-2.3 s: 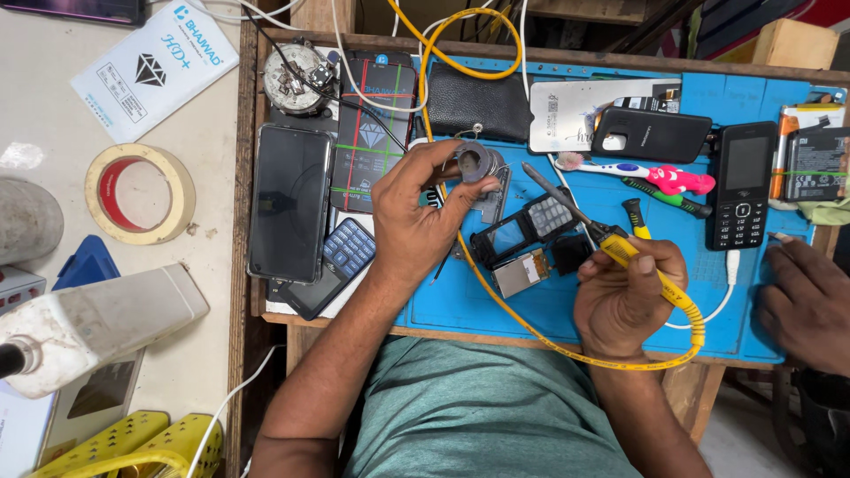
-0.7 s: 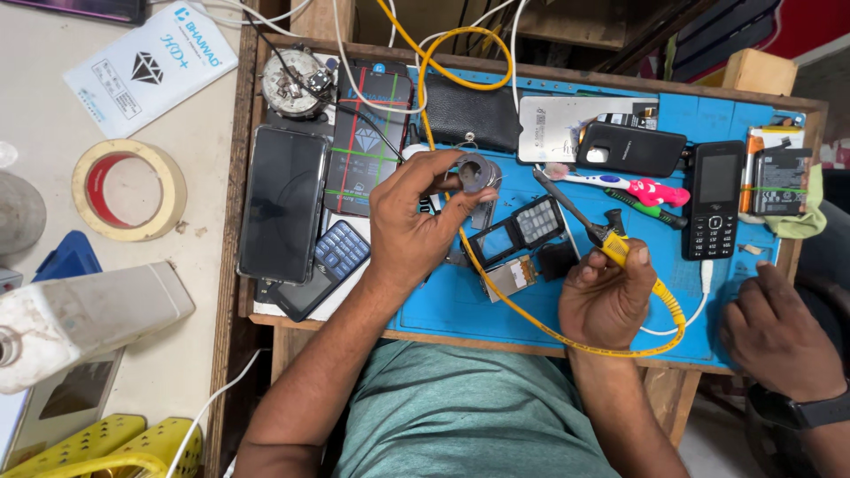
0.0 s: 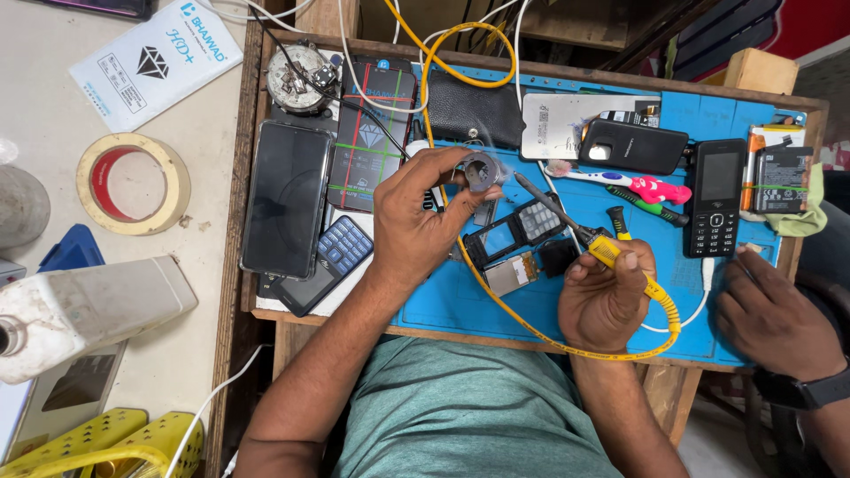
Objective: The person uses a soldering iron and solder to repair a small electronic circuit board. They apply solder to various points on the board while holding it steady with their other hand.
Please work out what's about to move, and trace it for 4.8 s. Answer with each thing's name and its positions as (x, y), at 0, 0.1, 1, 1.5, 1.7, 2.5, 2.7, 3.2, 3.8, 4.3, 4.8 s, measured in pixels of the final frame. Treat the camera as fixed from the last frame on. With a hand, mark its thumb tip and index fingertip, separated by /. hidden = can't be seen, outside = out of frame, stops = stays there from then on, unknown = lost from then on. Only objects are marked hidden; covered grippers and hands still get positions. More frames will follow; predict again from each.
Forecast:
yellow soldering iron: (604, 250) (604, 250) (602, 248) (599, 249) (598, 249) (611, 246) (604, 250) (629, 260) (617, 306) (604, 324) (593, 322)
dark solder wire spool: (479, 173) (481, 174) (483, 176) (481, 177) (480, 178) (273, 92) (168, 100) (170, 134) (192, 115) stops
small LCD screen with orange flex connector: (510, 275) (510, 275) (510, 275) (510, 275) (510, 275) (510, 275) (510, 275) (510, 275) (516, 254) (521, 237) (518, 236)
black phone front housing with keypad: (517, 230) (517, 230) (517, 230) (517, 230) (517, 230) (517, 230) (517, 230) (517, 230) (517, 230) (522, 203) (517, 197)
left hand: (495, 191)/(477, 156) (495, 191)/(477, 157) (493, 193)/(476, 159) (493, 195)/(475, 161) (494, 196)/(476, 162) (295, 111)/(251, 80) (193, 120)/(143, 87) (190, 153)/(130, 104) (544, 282)/(543, 246) (517, 256)/(522, 215) (510, 263)/(513, 215)
right hand: (635, 254)/(615, 250) (634, 254)/(616, 249) (633, 252)/(613, 247) (629, 254)/(610, 248) (628, 254)/(610, 248) (643, 252)/(624, 253) (629, 259)/(610, 265) (654, 280)/(647, 267) (620, 323)/(636, 304) (600, 337)/(615, 321) (582, 331)/(606, 319)

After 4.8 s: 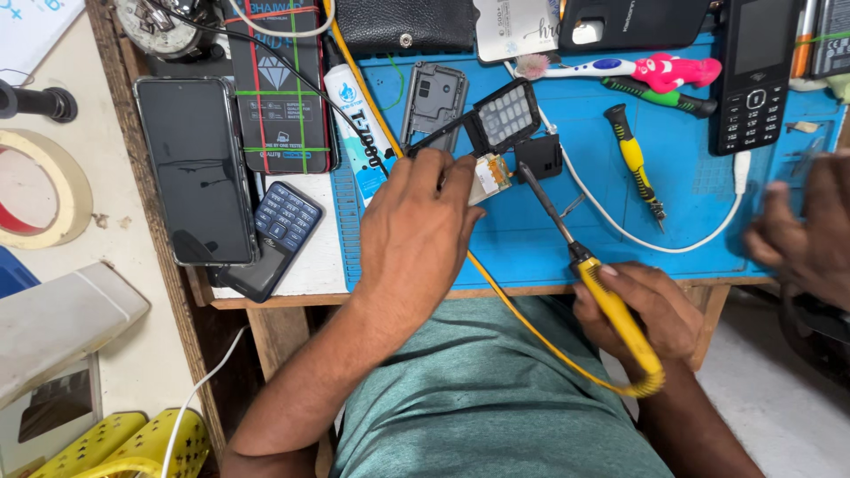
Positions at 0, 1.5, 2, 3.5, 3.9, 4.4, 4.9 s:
small LCD screen with orange flex connector: (483, 181) (480, 202) stops
left hand: (476, 218)/(469, 158) (490, 219)/(490, 166) (492, 218)/(490, 168) (485, 217)/(499, 165) (484, 222)/(497, 168) (483, 225)/(496, 167) (493, 231)/(498, 169)

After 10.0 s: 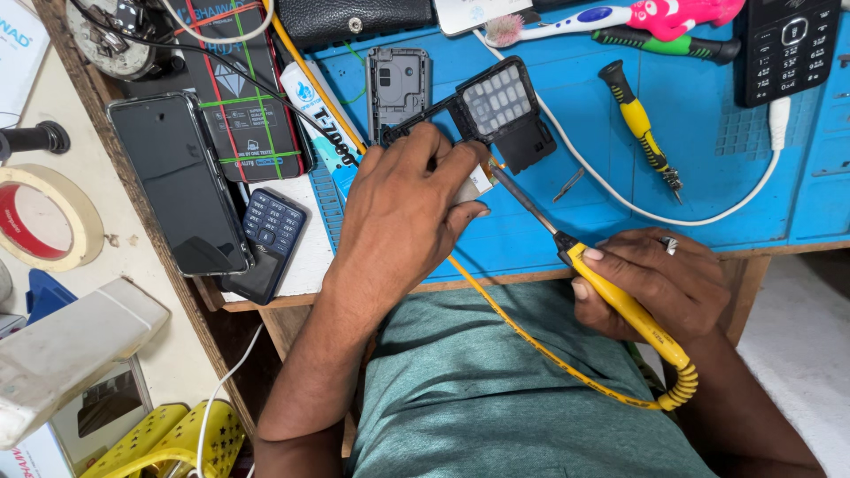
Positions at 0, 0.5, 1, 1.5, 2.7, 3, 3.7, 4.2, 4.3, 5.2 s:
yellow soldering iron: (579, 256) (582, 257) (584, 259) (582, 260) (578, 260) (577, 258) (644, 262) (634, 263) (633, 261) (637, 252)
small LCD screen with orange flex connector: (473, 183) (473, 183) (472, 183) (471, 183) (471, 182) (470, 182) (470, 193) (479, 211) (484, 209) (464, 219)
black phone front housing with keypad: (465, 109) (465, 109) (465, 109) (465, 109) (465, 109) (465, 109) (480, 126) (479, 152) stops
left hand: (484, 212)/(481, 151) (484, 212)/(485, 152) (484, 214)/(482, 155) (485, 216)/(478, 150) (484, 215)/(478, 152) (487, 215)/(480, 152) (481, 213)/(475, 178) (470, 225)/(465, 207) (471, 224)/(470, 207) (463, 228)/(456, 199)
right hand: (573, 270)/(589, 256) (579, 268)/(593, 256) (579, 271)/(595, 257) (576, 272)/(593, 256) (577, 268)/(583, 258) (574, 267)/(584, 256) (634, 271)/(662, 253) (629, 278)/(656, 259) (628, 276)/(657, 257) (625, 269)/(657, 252)

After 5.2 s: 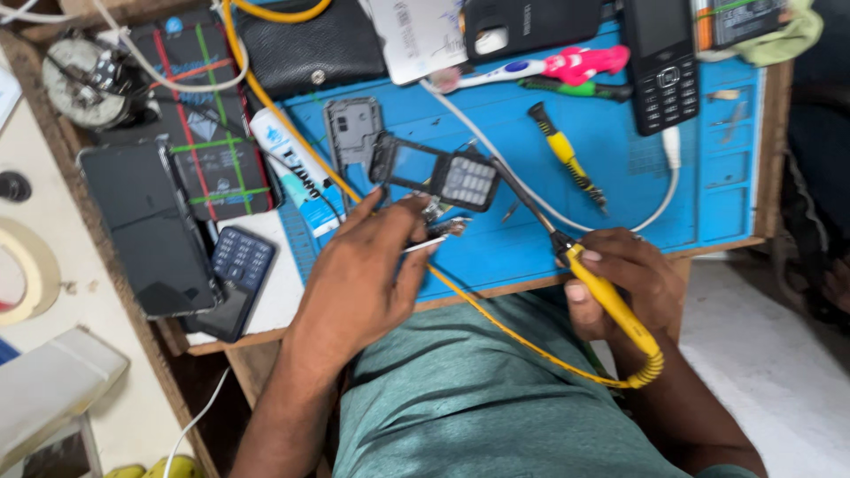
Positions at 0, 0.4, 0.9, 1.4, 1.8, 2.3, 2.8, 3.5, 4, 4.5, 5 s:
yellow soldering iron: (576, 259) (580, 192) (557, 180) (724, 110) (710, 168) (615, 224) (483, 159) (513, 147) (522, 151) (532, 148) (537, 159)
small LCD screen with orange flex connector: (428, 239) (347, 172) (320, 172) (407, 157) (407, 162) (362, 215) (418, 252) (441, 244) (447, 243) (448, 225) (458, 213)
black phone front housing with keypad: (437, 173) (437, 173) (465, 177) (614, 73) (626, 90) stops
phone circuit board with black speaker: (445, 212) (413, 221) (413, 221) (438, 204) (433, 209) (450, 209) stops
left hand: (427, 248)/(419, 221) (355, 190)/(319, 162) (354, 210)/(345, 189) (448, 239)/(421, 180) (450, 236)/(422, 187) (352, 255)/(342, 237) (391, 263)/(409, 245) (418, 215)/(432, 211) (426, 215)/(445, 218) (431, 225)/(434, 211) (451, 243)/(433, 206)
right hand: (569, 274)/(593, 258) (521, 241)/(544, 225) (492, 221)/(523, 204) (596, 157)/(661, 140) (584, 212)/(655, 186) (547, 274)/(571, 236) (445, 251)/(469, 198) (460, 242)/(493, 183) (470, 235)/(506, 189) (459, 239)/(506, 184) (447, 239)/(500, 186)

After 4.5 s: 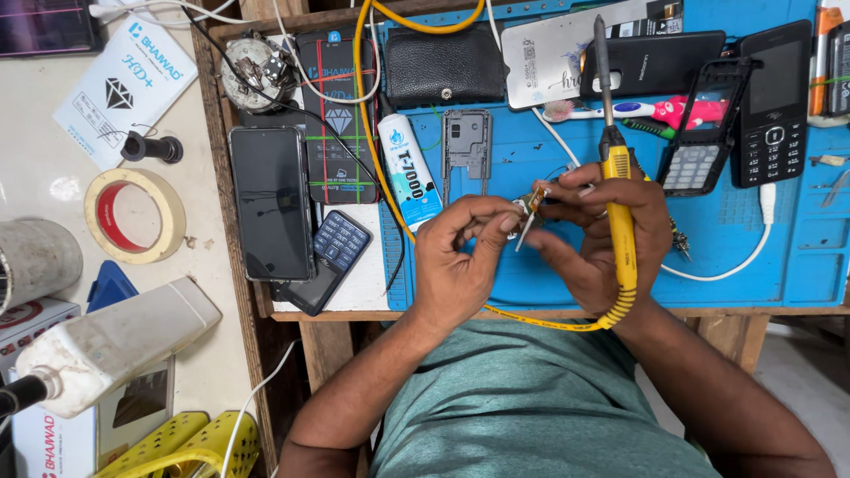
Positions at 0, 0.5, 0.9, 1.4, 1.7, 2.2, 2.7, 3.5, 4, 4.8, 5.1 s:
yellow soldering iron: (616, 165) (621, 172) (632, 170) (636, 175) (638, 168) (650, 252) (669, 223) (763, 207) (621, 277) (566, 280) (559, 286)
small LCD screen with orange flex connector: (527, 223) (538, 214) (528, 226) (534, 224) (527, 219) (435, 186) (463, 160) (505, 266) (432, 182) (440, 182) (440, 181)
left hand: (512, 220)/(516, 210) (525, 240)/(514, 206) (506, 224)/(497, 203) (515, 239)/(504, 226) (510, 229)/(509, 207) (439, 196)/(454, 152) (464, 160)/(453, 111) (500, 248)/(502, 227) (428, 138)/(451, 152) (432, 139)/(457, 163) (429, 138)/(458, 168)
right hand: (533, 238)/(588, 192) (525, 235)/(585, 191) (533, 228)/(586, 188) (548, 232)/(599, 200) (547, 228)/(605, 198) (652, 273)/(678, 232) (681, 234)/(674, 213) (794, 220)/(767, 201) (613, 300)/(643, 266) (560, 295)/(579, 276) (554, 302)/(572, 279)

